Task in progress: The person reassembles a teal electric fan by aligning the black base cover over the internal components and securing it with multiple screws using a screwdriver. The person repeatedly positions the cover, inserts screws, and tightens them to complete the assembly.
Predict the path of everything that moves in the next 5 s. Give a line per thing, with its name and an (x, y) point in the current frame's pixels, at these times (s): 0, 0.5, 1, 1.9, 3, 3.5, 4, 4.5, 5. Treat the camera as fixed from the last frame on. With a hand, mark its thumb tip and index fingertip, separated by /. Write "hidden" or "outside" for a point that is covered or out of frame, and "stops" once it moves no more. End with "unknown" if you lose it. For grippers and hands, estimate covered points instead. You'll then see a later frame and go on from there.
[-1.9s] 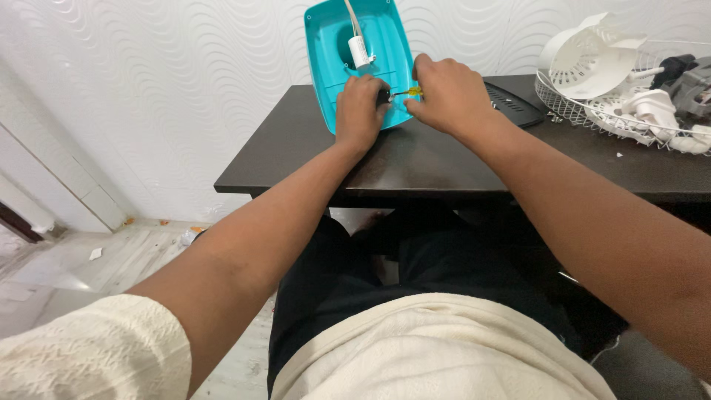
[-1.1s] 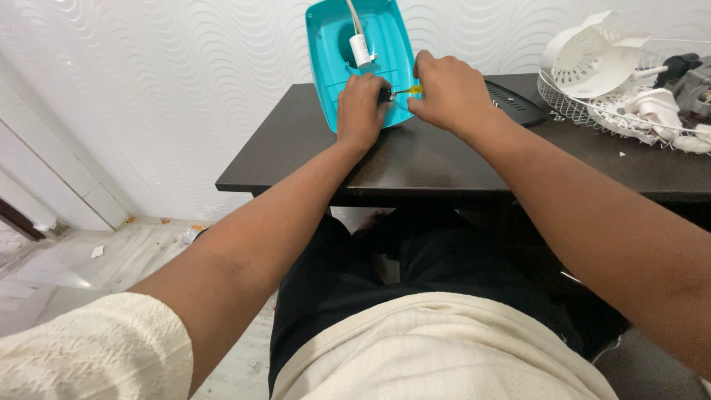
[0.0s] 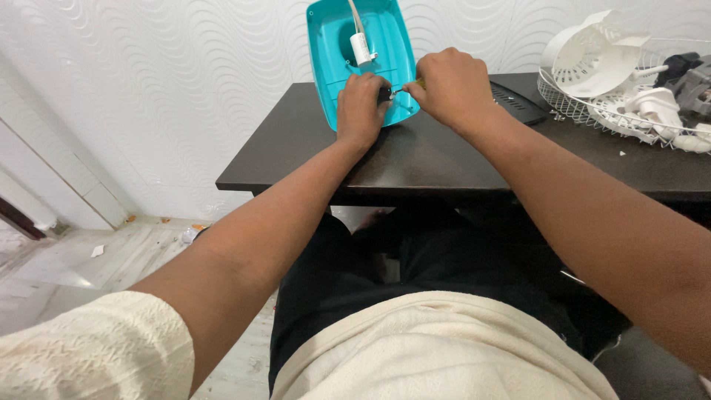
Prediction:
yellow-handled screwdriver: (418, 86) (417, 86) (415, 88) (419, 87) (416, 91) (416, 88) (421, 95) (415, 92) (410, 100)
left hand: (389, 106)/(388, 89) (344, 65)/(300, 63) (354, 68)/(345, 83) (355, 72)/(348, 88) (352, 69)/(345, 87) (346, 70)/(343, 90) (341, 70)/(344, 91) (336, 76)/(344, 96) (338, 77)/(344, 97)
right hand: (408, 93)/(425, 83) (413, 92)/(425, 81) (414, 92)/(430, 86) (415, 95)/(434, 90) (413, 98)/(423, 90) (413, 97)/(417, 85) (424, 104)/(427, 92) (412, 95)/(430, 100) (409, 106)/(427, 102)

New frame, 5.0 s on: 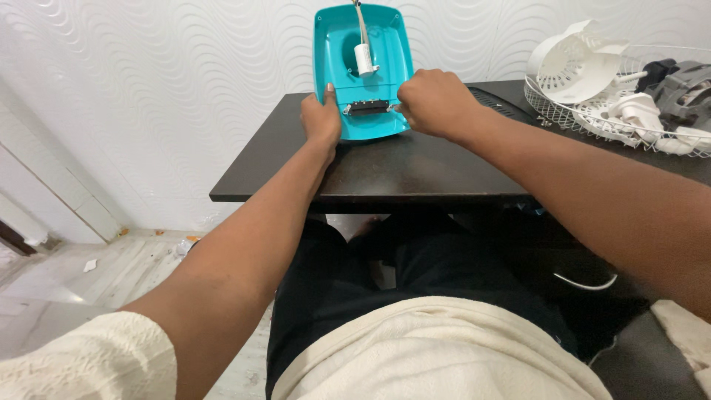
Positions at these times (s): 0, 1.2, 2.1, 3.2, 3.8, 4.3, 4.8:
yellow-handled screwdriver: (401, 108) (405, 100) (409, 99) (367, 107) (367, 103) (430, 104) (423, 108)
right hand: (400, 114)/(418, 110) (405, 104)/(421, 105) (404, 103)/(415, 99) (366, 111)/(376, 112) (363, 103)/(379, 107) (421, 105)/(424, 95) (415, 108)/(419, 102)

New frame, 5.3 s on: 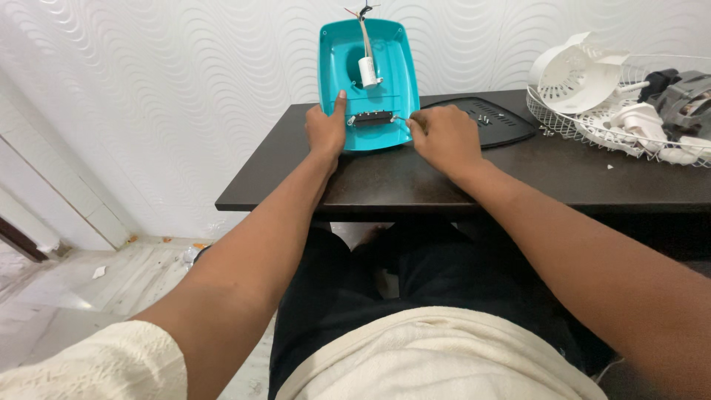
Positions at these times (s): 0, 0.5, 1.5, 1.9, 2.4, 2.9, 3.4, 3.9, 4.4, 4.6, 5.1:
yellow-handled screwdriver: (412, 120) (414, 111) (462, 107) (529, 92) (495, 138) (484, 159) (517, 116) (513, 122) (520, 121) (519, 120) (549, 107)
black vented base cover: (479, 123) (479, 123) (479, 123) (479, 123) (471, 127) (470, 142) stops
left hand: (343, 94)/(342, 114) (342, 94)/(341, 113) (340, 90)/(327, 94) (339, 89)/(308, 75) (408, 146)/(417, 132) (387, 148)/(400, 134) (424, 145)/(430, 133) (474, 139)/(480, 128) (473, 140)/(477, 129) stops
right hand: (406, 123)/(409, 123) (417, 105)/(424, 115) (455, 111)/(467, 104) (507, 100)/(520, 101) (477, 153)/(492, 139) (458, 181)/(467, 165) (506, 131)/(506, 122) (503, 137)/(501, 131) (507, 142)/(507, 133) (504, 141)/(507, 134) (526, 127)/(529, 124)

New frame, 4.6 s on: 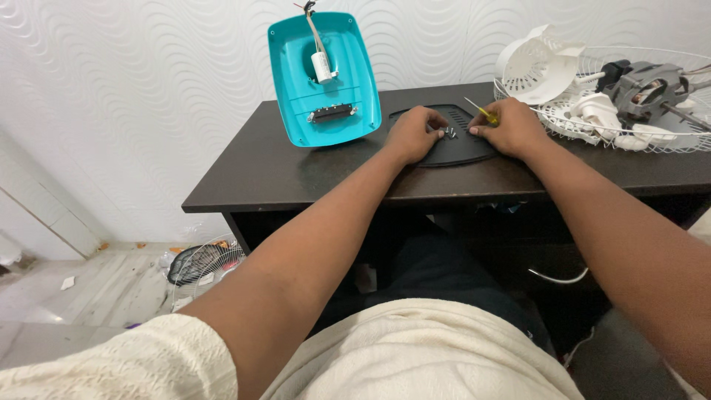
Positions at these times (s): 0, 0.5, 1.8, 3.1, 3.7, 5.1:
yellow-handled screwdriver: (485, 113) (512, 99) (458, 115) (532, 117) (544, 104) (542, 103)
left hand: (442, 134)/(444, 124) (441, 134)/(443, 123) (441, 133)/(441, 124) (439, 133)/(440, 126) (439, 133)/(440, 125) (505, 104)/(503, 110)
right hand: (473, 133)/(476, 126) (492, 119)/(494, 116) (447, 132)/(454, 121) (549, 133)/(538, 125) (542, 121)/(534, 110) (507, 110)/(507, 101)

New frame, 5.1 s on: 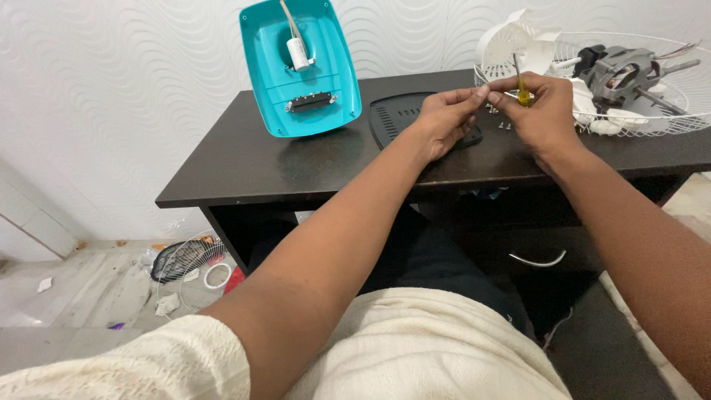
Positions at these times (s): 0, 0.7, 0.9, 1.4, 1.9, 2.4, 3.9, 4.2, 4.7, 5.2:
teal fan base: (300, 67) (300, 67) (300, 67) (300, 67) (300, 67) (300, 67) (300, 67) (300, 67) (323, 81) (339, 69)
yellow-handled screwdriver: (522, 89) (529, 110) (524, 115) (527, 88) (512, 89) (512, 99) (492, 88) (463, 79) (413, 81) (417, 85)
black vented base cover: (423, 121) (423, 121) (423, 121) (423, 121) (423, 121) (423, 121) (411, 81) (383, 52) (336, 53) (321, 66)
small silver screw: (487, 92) (518, 125) stops
small silver screw: hidden hidden hidden (478, 102) (480, 108) hidden hidden hidden (509, 127) (509, 127)
left hand: (487, 91)/(485, 97) (484, 101)/(483, 105) (481, 101)/(480, 105) (479, 98)/(473, 85) (486, 101)/(476, 80) (478, 92)/(469, 79) (360, 82)/(350, 69) (313, 62)/(286, 41) (280, 79)/(280, 75) (275, 75)/(304, 88)
right hand: (488, 97)/(488, 88) (526, 128)/(520, 117) (534, 129)/(520, 118) (499, 110)/(497, 99) (484, 108)/(481, 106) (522, 116)/(508, 105) (454, 95)/(472, 60) (432, 81)/(437, 86) (385, 78)/(380, 80) (390, 85)/(390, 79)

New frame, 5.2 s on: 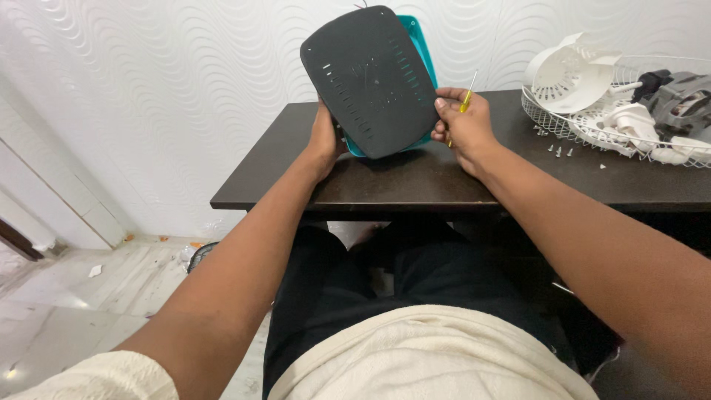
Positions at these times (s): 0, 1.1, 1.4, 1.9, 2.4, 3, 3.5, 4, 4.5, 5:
yellow-handled screwdriver: (465, 102) (476, 25) (495, 34) (477, 75) (468, 91) (470, 89) (469, 92) (462, 104) (459, 106) (458, 109)
black vented base cover: (370, 82) (421, 108) (402, 30) (401, 66) (395, 77) (393, 74) (392, 79) (389, 82) (389, 85) (382, 91)
left hand: (323, 89)/(349, 101) (362, 84)/(361, 90) (360, 82)/(351, 81) (356, 87)/(342, 79) (352, 108)/(338, 81) (347, 108)/(341, 95) (345, 109)/(339, 96) (342, 111)/(335, 99) (346, 111)/(338, 105) (334, 57)/(350, 77)
right hand: (437, 101)/(437, 95) (452, 31)/(443, 32) (466, 23)/(489, 20) (450, 73)/(447, 64) (444, 92)/(443, 80) (439, 97)/(445, 75) (438, 105)/(445, 85) (435, 109)/(444, 97) (439, 107)/(436, 98) (436, 111)/(437, 100)

